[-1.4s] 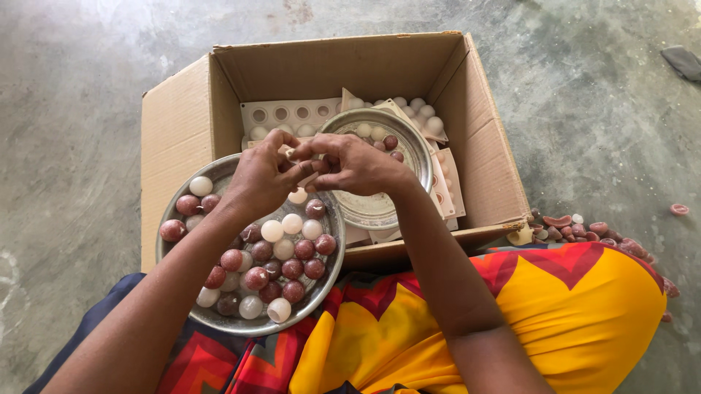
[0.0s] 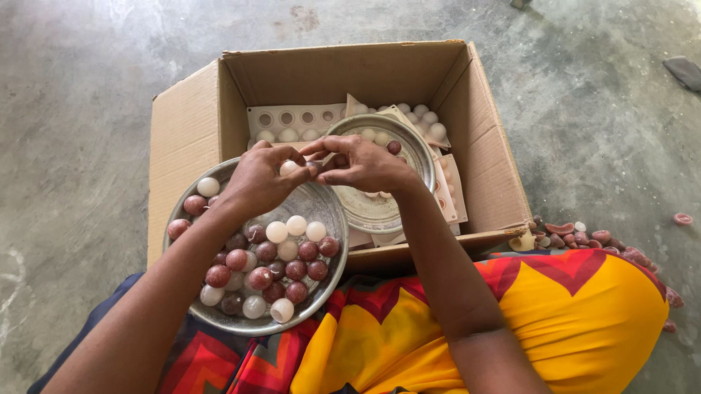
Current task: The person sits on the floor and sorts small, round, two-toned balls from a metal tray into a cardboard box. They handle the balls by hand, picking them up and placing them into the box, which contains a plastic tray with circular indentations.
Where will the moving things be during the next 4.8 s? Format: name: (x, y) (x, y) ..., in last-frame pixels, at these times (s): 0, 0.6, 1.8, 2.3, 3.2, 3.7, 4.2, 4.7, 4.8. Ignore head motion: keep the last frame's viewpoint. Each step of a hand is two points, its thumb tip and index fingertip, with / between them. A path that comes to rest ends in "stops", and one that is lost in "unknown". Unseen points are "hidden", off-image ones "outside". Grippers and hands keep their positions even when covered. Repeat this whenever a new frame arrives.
white ball: (289, 169) (296, 165) (339, 161) (347, 179) stops
white ball: (296, 225) (296, 225) (296, 225) (303, 225) (328, 146) (340, 163) stops
white ball: hidden hidden hidden hidden (284, 164) (289, 165) (284, 148) (327, 143) hidden
white ball: (287, 251) (287, 251) (287, 251) (287, 251) (287, 251) (287, 251) (287, 251) (281, 220) (280, 214)
maroon ball: (314, 169) (359, 181) (355, 192) stops
left hand: (315, 174)/(302, 164) (301, 173)/(307, 160) (314, 211)/(312, 194) (292, 233)/(305, 215) (295, 166)/(289, 152) (296, 169)/(285, 153) (284, 140)/(270, 150) (275, 261)/(288, 244) (271, 261)/(287, 242)
right hand: (317, 176)/(302, 153) (360, 183)/(357, 175) (333, 164)/(332, 155) (354, 172)/(347, 171) (330, 151)/(323, 135) (342, 163)/(343, 156) (285, 159)/(273, 141) (320, 146)/(329, 137) (328, 155)/(333, 142)

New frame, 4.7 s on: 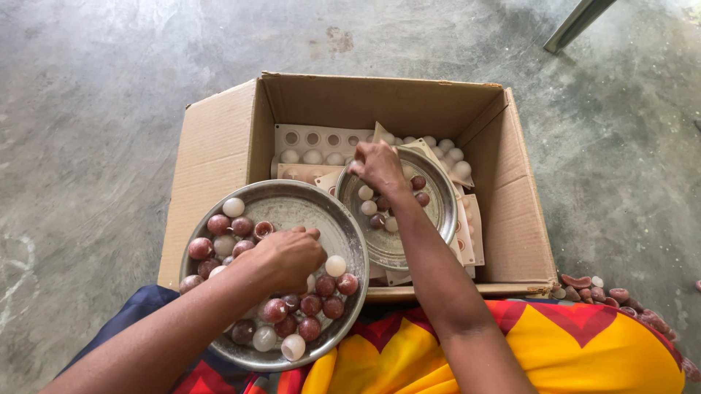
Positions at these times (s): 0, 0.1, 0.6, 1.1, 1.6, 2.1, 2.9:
white ball: (309, 247) (309, 241) (306, 209) (347, 153) (369, 161) stops
dark maroon ball: hidden hidden hidden hidden hidden (288, 173) (395, 150)
left hand: (297, 288)/(311, 271) (293, 287)/(310, 268) (302, 221)/(299, 206) (303, 221)/(282, 208) (266, 227)/(268, 223) (293, 178)/(287, 171) (286, 266)/(294, 236)
right hand: (349, 169)/(358, 161) (355, 179)/(361, 166) (335, 157)/(331, 147) (347, 157)/(348, 142) (368, 164)/(372, 153) (352, 155)/(348, 141) (381, 159)/(391, 147)

